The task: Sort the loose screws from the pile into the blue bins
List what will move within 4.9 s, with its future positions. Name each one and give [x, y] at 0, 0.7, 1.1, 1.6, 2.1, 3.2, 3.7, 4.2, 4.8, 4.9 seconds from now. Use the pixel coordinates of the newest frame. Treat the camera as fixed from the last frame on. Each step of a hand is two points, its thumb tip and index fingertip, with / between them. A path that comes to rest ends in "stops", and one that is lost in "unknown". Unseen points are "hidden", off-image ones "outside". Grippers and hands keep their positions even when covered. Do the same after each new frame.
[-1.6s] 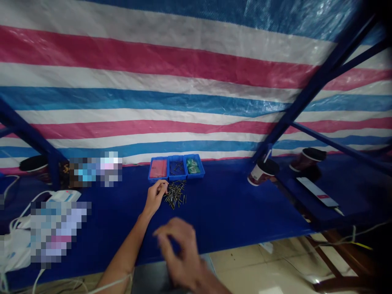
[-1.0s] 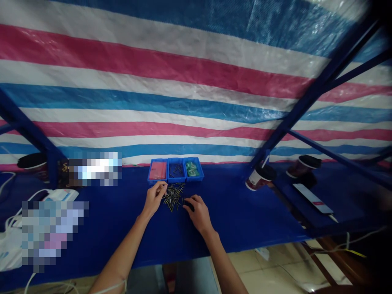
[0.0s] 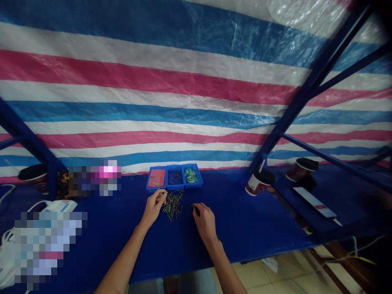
small dark screw: [194, 207] [167, 193] [170, 196] stops
left hand: [166, 195]/[168, 194] [168, 195]/[167, 202] stops
right hand: [196, 208]/[191, 205] [171, 194]/[166, 195] [174, 196]/[169, 198] [172, 197]/[169, 200] [171, 197]/[168, 196] [171, 197]/[171, 204] stops

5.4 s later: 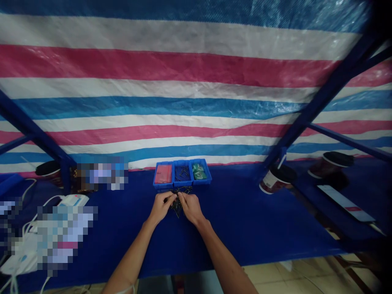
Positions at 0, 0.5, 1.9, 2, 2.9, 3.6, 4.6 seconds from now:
small dark screw: [177, 194] [178, 196] [192, 173] hidden hidden hidden hidden
small dark screw: hidden hidden hidden hidden [191, 208] [175, 193] [178, 196]
left hand: [176, 195]/[173, 205] [179, 197]/[176, 205] [171, 191]/[163, 201] [172, 192]/[162, 201] [174, 193]/[162, 201] [174, 193]/[174, 198] [177, 196]/[178, 199]
right hand: [179, 194]/[181, 205] [179, 194]/[181, 205] [193, 176]/[190, 176] [196, 182]/[193, 182] [192, 206]/[191, 208] [179, 192]/[176, 194] [181, 196]/[177, 196]

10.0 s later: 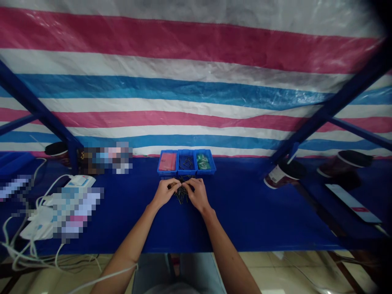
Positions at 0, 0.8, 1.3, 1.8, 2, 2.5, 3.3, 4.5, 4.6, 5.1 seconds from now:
small dark screw: [182, 183] [182, 183] [181, 184] [180, 185] [180, 184] [191, 171] hidden hidden hidden hidden
small dark screw: hidden hidden hidden hidden hidden hidden [192, 192] [183, 179] [183, 181] [181, 181]
left hand: [181, 183]/[181, 186] [180, 183]/[181, 187] [180, 182]/[179, 189] [179, 181]/[177, 192] [179, 181]/[175, 192] [173, 175]/[174, 185] [174, 176]/[173, 178] [179, 180]/[181, 180] [180, 181]/[181, 184] [180, 181]/[181, 185]
right hand: [183, 182]/[184, 187] [183, 183]/[182, 186] [184, 183]/[180, 185] [183, 184]/[180, 185] [183, 184]/[179, 184] [192, 170]/[191, 171] [193, 192]/[191, 191] [187, 180]/[184, 181] [186, 180]/[184, 181] [183, 182]/[181, 182]

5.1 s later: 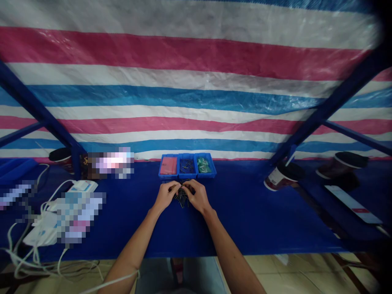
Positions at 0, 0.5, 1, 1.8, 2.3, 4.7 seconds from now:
right hand: [184, 187]/[182, 187] [185, 185]/[185, 191] [184, 186]/[184, 189] [184, 187]/[182, 189] [184, 187]/[182, 188] [163, 213]/[167, 224]

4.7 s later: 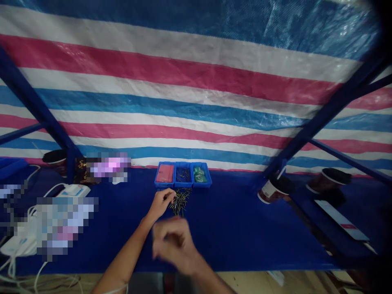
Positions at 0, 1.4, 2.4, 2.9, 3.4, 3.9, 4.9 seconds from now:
right hand: [158, 221]/[161, 233] [179, 194]/[176, 195] stops

